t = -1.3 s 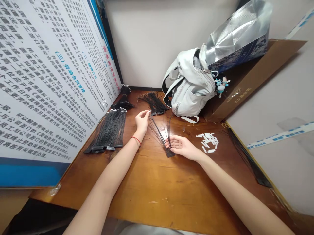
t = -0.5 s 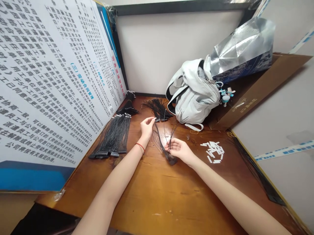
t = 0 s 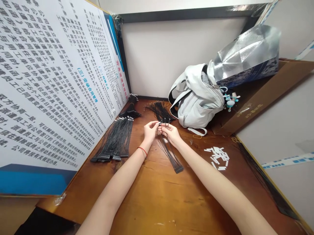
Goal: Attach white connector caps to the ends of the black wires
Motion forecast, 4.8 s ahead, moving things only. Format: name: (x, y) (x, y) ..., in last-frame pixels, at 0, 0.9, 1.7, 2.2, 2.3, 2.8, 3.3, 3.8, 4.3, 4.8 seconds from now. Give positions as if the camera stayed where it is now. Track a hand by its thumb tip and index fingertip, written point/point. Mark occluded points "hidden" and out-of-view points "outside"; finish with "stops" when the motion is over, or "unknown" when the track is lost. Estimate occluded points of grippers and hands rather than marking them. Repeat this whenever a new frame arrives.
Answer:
right hand: (160, 128)/(161, 126) (160, 124)/(162, 126) (161, 124)/(162, 126) (161, 124)/(162, 126) (161, 124)/(162, 126) (161, 124)/(162, 126) (171, 156)/(171, 156) (178, 168)/(175, 160) (178, 165)/(173, 157) (171, 160)/(168, 148)

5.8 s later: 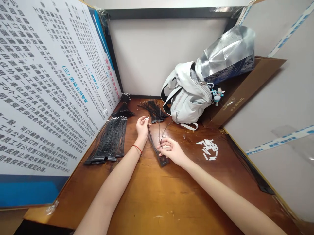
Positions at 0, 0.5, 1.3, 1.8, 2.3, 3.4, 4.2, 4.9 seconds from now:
black wire harness with white connector cap: (154, 144) (155, 146) (160, 143) (161, 144) (163, 145) (163, 147) (161, 143) (160, 143)
left hand: (148, 118)/(146, 116) (152, 118)/(150, 117) (156, 122)/(151, 117) (154, 121)/(154, 118) (156, 122)/(154, 119) (157, 122)/(157, 119) (151, 119)/(150, 117) (153, 119)/(152, 118)
right hand: (158, 149)/(160, 145) (156, 129)/(158, 128) (158, 119)/(158, 120) (159, 118)/(158, 120) (155, 120)/(156, 122) (156, 120)/(156, 123) (172, 159)/(168, 151) (170, 156)/(166, 148)

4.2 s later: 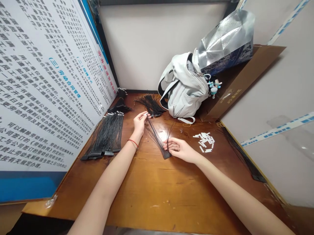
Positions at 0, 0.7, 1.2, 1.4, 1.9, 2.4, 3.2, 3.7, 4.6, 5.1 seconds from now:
right hand: (168, 152)/(165, 145) (167, 149)/(162, 142) (160, 143)/(158, 133) (159, 142)/(160, 136) (152, 126)/(154, 125) (153, 111)/(152, 113) (154, 115)/(157, 115) (151, 115)/(153, 116) stops

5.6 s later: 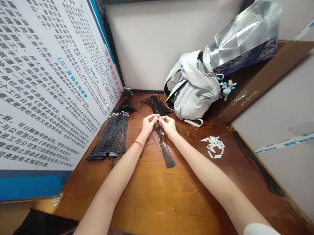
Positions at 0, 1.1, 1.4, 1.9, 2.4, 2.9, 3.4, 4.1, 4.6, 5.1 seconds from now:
right hand: (157, 118)/(159, 119) (167, 160)/(162, 144) (167, 156)/(162, 144) (161, 122)/(161, 122) (160, 115)/(159, 116) (158, 117)/(158, 118) (159, 117)/(160, 119) (163, 114)/(159, 117) (158, 118)/(158, 119) (159, 118)/(159, 119)

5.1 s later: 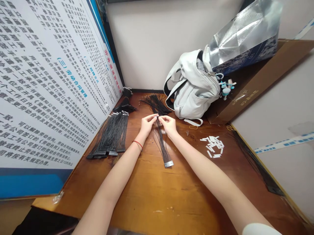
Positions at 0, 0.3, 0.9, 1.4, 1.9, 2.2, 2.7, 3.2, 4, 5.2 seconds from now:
black wire harness with white connector cap: (162, 142) (162, 142) (162, 144) (160, 133) (167, 137) (162, 132) (162, 131) (162, 132) (136, 126) (121, 133)
left hand: (158, 118)/(158, 115) (158, 118)/(159, 115) (159, 119)/(159, 116) (146, 123)/(146, 118) (159, 142)/(154, 130) (154, 138)/(146, 127) (162, 139)/(159, 129) (154, 137)/(148, 127) (138, 128)/(139, 127) (156, 128)/(152, 119)
right hand: (158, 118)/(158, 118) (159, 117)/(159, 119) (159, 117)/(159, 119) (174, 139)/(171, 137) (175, 150)/(182, 139) (174, 144)/(178, 132) (166, 141)/(167, 131) (176, 137)/(174, 132) (160, 150)/(157, 146) (163, 113)/(159, 110)

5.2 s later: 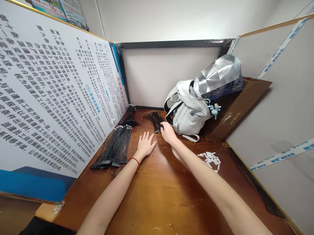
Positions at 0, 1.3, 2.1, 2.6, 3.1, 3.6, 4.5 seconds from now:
black wire harness with loose ends: (159, 121) (159, 117) (154, 95) (150, 69) (159, 63) (160, 67) (153, 129)
left hand: (156, 141)/(153, 134) (154, 140)/(153, 132) (154, 139)/(153, 132) (154, 139)/(153, 132) (153, 140)/(152, 132) (161, 113)/(163, 114) (163, 129)/(163, 127)
right hand: (162, 128)/(159, 125) (164, 120)/(162, 119) (159, 87)/(158, 89) (160, 67)/(159, 71) (170, 57)/(169, 61) (171, 60)/(171, 65) (167, 134)/(162, 134)

